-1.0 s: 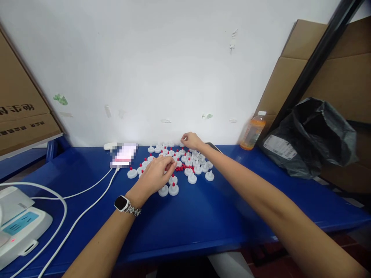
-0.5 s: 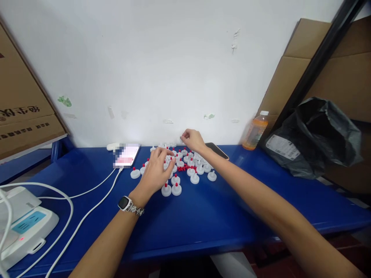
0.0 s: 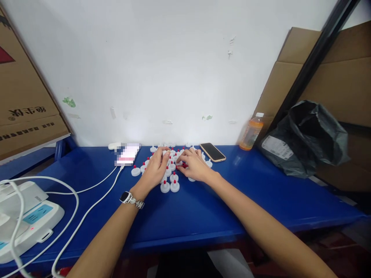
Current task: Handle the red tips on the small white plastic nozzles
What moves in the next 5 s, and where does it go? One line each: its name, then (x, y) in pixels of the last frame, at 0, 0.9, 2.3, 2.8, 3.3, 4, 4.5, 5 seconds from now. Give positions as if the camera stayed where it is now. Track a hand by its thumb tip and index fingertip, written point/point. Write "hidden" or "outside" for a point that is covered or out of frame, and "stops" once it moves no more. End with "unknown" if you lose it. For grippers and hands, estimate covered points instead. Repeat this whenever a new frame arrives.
small white plastic nozzle: (166, 154) (172, 157) (173, 144) hidden hidden hidden hidden hidden
small white plastic nozzle: hidden hidden hidden (164, 157) (167, 153) (170, 155) stops
left hand: (169, 152)/(170, 151) (172, 152)/(173, 160) (170, 156)/(171, 159) (169, 155)/(170, 153) (169, 152)/(172, 151) (171, 154)/(174, 152) stops
right hand: (178, 165)/(177, 164) (176, 153)/(179, 156) (175, 142)/(176, 142) (176, 140)/(174, 140) (179, 161)/(181, 162) (178, 166)/(180, 168) (177, 151)/(180, 154) (177, 149)/(181, 155)

